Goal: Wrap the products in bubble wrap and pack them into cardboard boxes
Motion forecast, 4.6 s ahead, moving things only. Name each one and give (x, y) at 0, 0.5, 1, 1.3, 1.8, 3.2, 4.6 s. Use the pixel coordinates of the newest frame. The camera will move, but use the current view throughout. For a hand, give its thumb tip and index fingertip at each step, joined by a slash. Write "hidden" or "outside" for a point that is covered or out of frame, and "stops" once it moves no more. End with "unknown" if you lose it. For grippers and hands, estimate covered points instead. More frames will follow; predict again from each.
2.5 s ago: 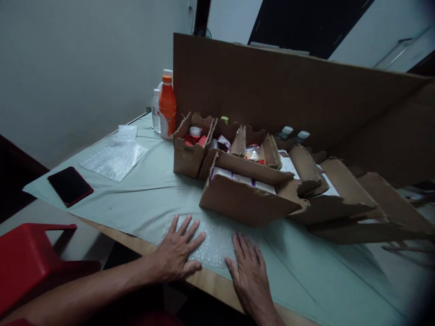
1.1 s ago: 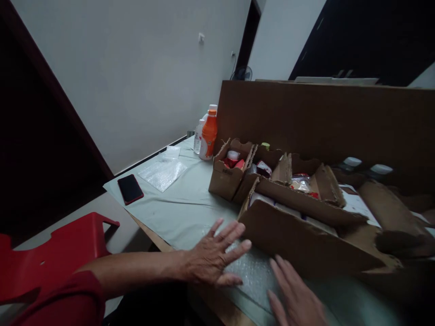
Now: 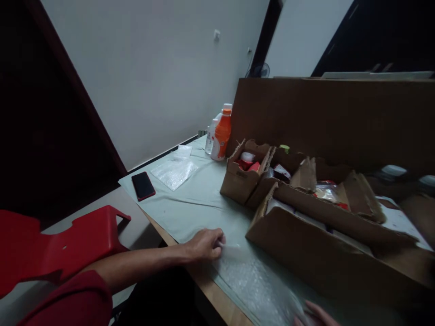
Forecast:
bubble wrap sheet: (257, 285) (219, 264) (223, 256) (225, 251) (222, 250) (221, 252) outside
left hand: (216, 247)/(223, 240) (227, 227)/(240, 214) (203, 278)/(213, 277) (206, 263)/(212, 243) (206, 271)/(217, 258) (212, 248)/(218, 240) (267, 236)/(280, 241)

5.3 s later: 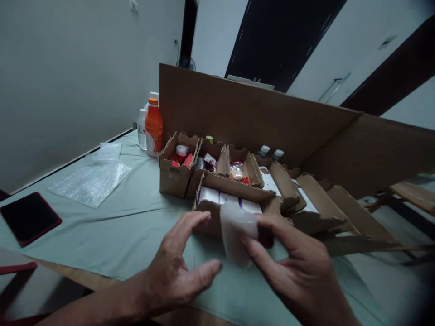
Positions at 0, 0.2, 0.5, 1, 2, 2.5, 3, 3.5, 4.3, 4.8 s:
bubble wrap sheet: (238, 232) (197, 253) (178, 280) (179, 270) (182, 266) (238, 195) (238, 204) (246, 206) (226, 208) (264, 233)
cardboard box of white and purple cartons: (235, 206) (235, 206) (235, 206) (235, 206) (235, 206) (235, 206) (235, 206) (235, 206) (228, 225) (275, 275)
left hand: (212, 256)/(212, 218) (204, 270)/(204, 233) (180, 278)/(193, 255) (168, 256)/(172, 233) (149, 246)/(149, 249) (209, 180)/(208, 182) (214, 196)/(212, 189) (232, 195)/(222, 201) (201, 223)/(186, 186) (205, 267)/(181, 187)
right hand: (242, 232)/(238, 228) (196, 262)/(195, 255) (184, 277)/(181, 267) (194, 265)/(196, 273) (211, 268)/(212, 276) (269, 205)/(274, 210) unknown

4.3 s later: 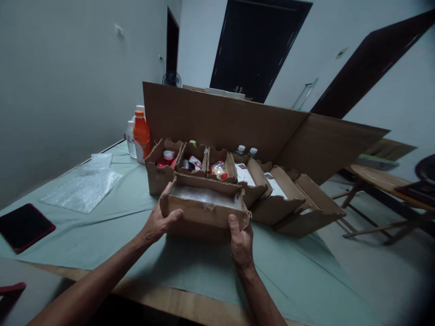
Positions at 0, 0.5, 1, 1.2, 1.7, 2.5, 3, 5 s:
bubble wrap sheet: (203, 197) (213, 205) (191, 205) (119, 201) (82, 188) (139, 161) stops
cardboard box of white and purple cartons: (204, 210) (220, 225) (196, 223) (123, 216) (91, 201) (139, 163) (135, 169) (135, 169)
left hand: (180, 208)/(169, 183) (171, 224)/(157, 176) (155, 226)/(140, 183) (86, 232)/(68, 202) (90, 223)/(33, 215) (144, 185)/(134, 175) (143, 201)/(143, 192) (155, 244)/(154, 227)
right hand: (229, 212)/(236, 196) (246, 231)/(246, 206) (226, 223)/(234, 204) (167, 205)/(173, 188) (129, 181)/(141, 172) (146, 198)/(142, 198) (146, 218)/(142, 209) (294, 201)/(298, 202)

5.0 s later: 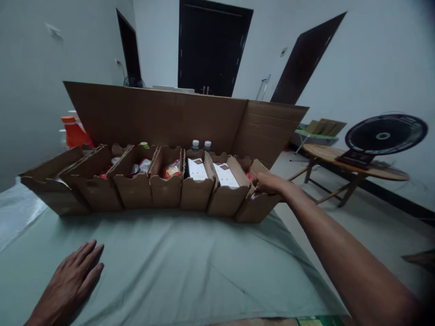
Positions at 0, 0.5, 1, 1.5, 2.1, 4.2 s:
bunch of bubble wrap pieces: hidden hidden hidden hidden (151, 258) (144, 250)
left hand: (97, 267)/(100, 247) (97, 268)/(101, 248) (96, 268)/(101, 248) (94, 270)/(100, 250) (140, 268)/(149, 239) (139, 259)/(139, 241)

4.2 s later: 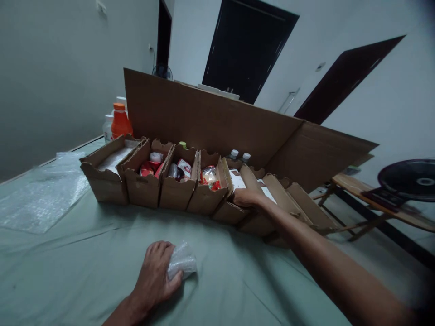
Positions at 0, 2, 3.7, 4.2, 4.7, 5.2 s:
bubble wrap sheet: (116, 158) (116, 158) (116, 158) (116, 158) (116, 158) (89, 126)
bunch of bubble wrap pieces: (181, 261) (158, 256) hidden (118, 249) (78, 190) (78, 191)
left hand: (177, 269)/(178, 250) (133, 265)/(146, 236) unknown

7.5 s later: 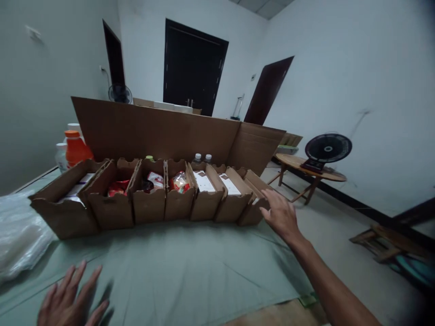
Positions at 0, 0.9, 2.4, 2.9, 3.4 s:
bubble wrap sheet: (17, 243) (17, 243) (17, 243) (18, 237) (159, 325)
cardboard box with red items: (257, 199) (243, 231) (192, 227) stops
left hand: (98, 298)/(98, 264) (157, 292)/(162, 268) (69, 293)/(76, 272) outside outside
right hand: (263, 207)/(260, 193) (222, 204)/(217, 208) unknown

